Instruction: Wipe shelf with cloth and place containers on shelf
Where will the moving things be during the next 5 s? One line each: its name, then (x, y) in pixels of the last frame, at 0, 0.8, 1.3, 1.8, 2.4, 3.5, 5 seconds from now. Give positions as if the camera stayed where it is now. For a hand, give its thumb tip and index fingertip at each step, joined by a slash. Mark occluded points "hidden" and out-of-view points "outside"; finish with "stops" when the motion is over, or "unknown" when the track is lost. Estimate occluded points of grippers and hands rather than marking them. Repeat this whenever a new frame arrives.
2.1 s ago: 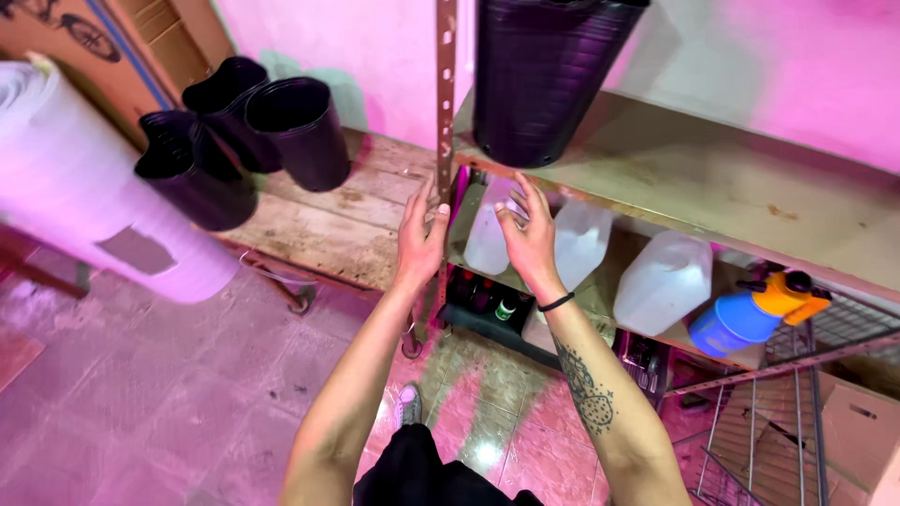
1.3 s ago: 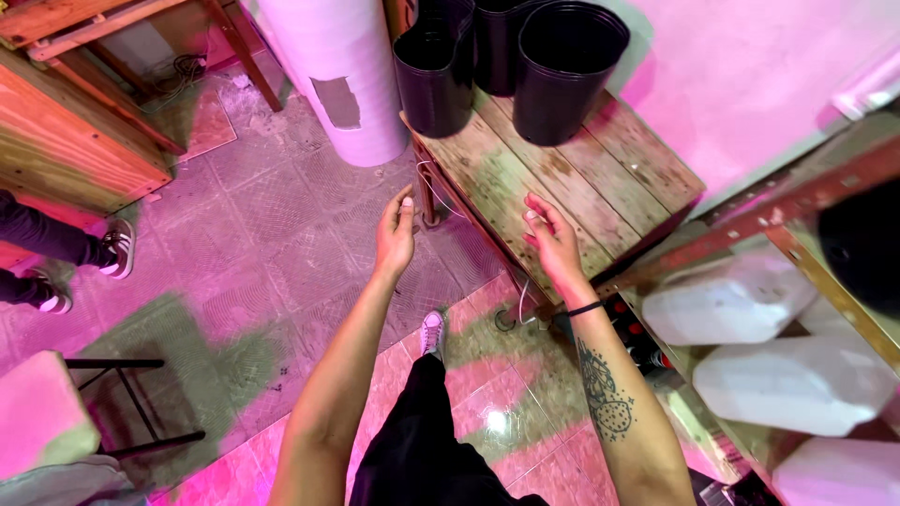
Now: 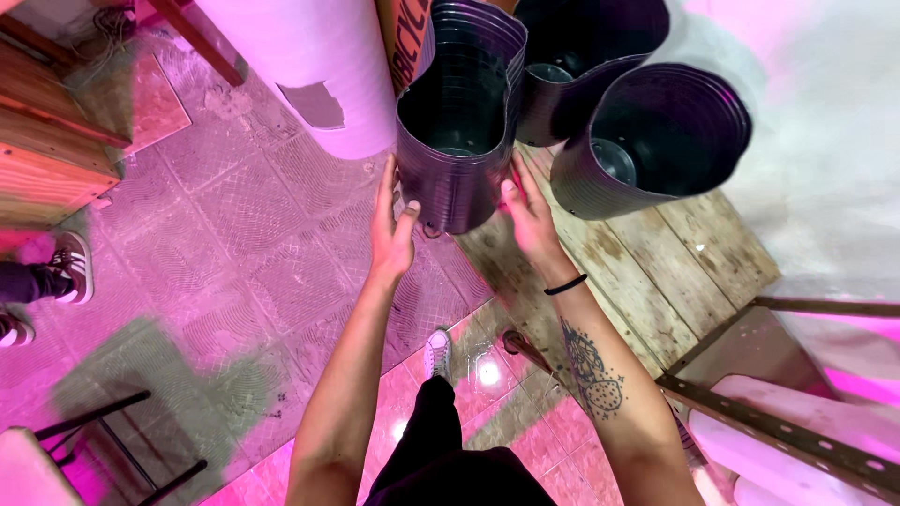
black plastic pot with bent rim: (457, 124) outside outside outside outside outside outside
round black plastic pot: (654, 141) (654, 141) (654, 141) (654, 141) (654, 141) (654, 141) (668, 177)
left hand: (417, 204)/(391, 153) outside outside outside outside outside/(546, 448) (559, 206)/(565, 172)
right hand: (503, 177)/(515, 146) outside outside outside outside outside (711, 245)/(709, 223)

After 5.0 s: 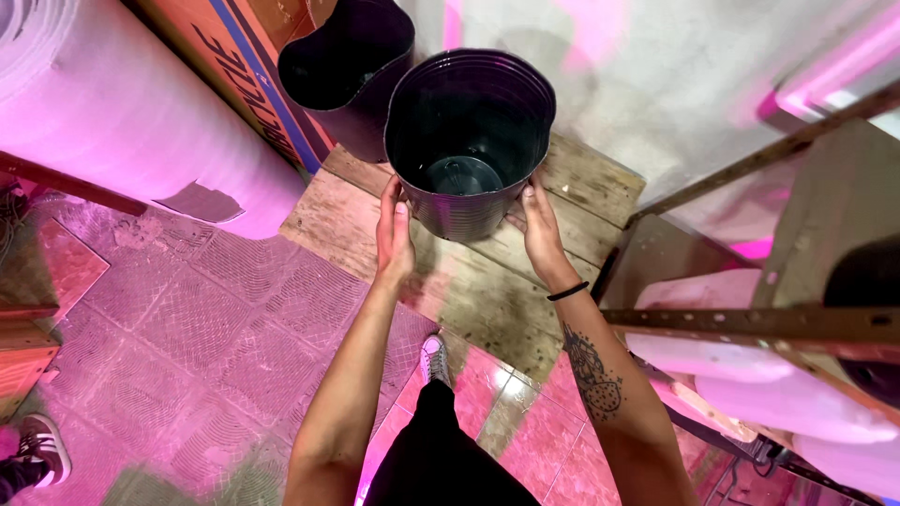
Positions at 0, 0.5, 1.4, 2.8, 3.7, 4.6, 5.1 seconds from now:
round black plastic pot: (468, 143) (705, 411) outside outside stops
black plastic pot with bent rim: (347, 77) (347, 77) (347, 77) (347, 77) (347, 77) (372, 61) (372, 54)
left hand: (397, 204)/(395, 173) (576, 480)/(523, 440) outside outside (379, 433)/(365, 382) (325, 130)/(324, 114) (336, 127)/(322, 102)
right hand: (528, 183)/(532, 165) (714, 469)/(781, 400) outside outside (552, 396)/(547, 355) (443, 94)/(447, 89) (435, 98)/(441, 87)

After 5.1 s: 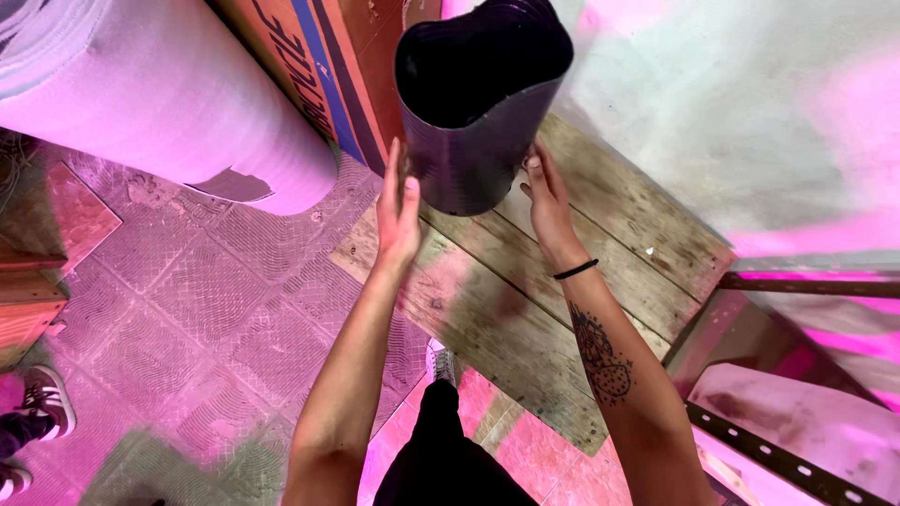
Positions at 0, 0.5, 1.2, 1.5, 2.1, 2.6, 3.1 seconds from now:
black plastic pot with bent rim: (475, 107) (598, 344) outside outside outside outside outside
left hand: (410, 178)/(394, 139) (519, 378)/(472, 319) outside outside outside outside outside
right hand: (533, 158)/(535, 135) (612, 380)/(662, 321) outside outside outside outside outside

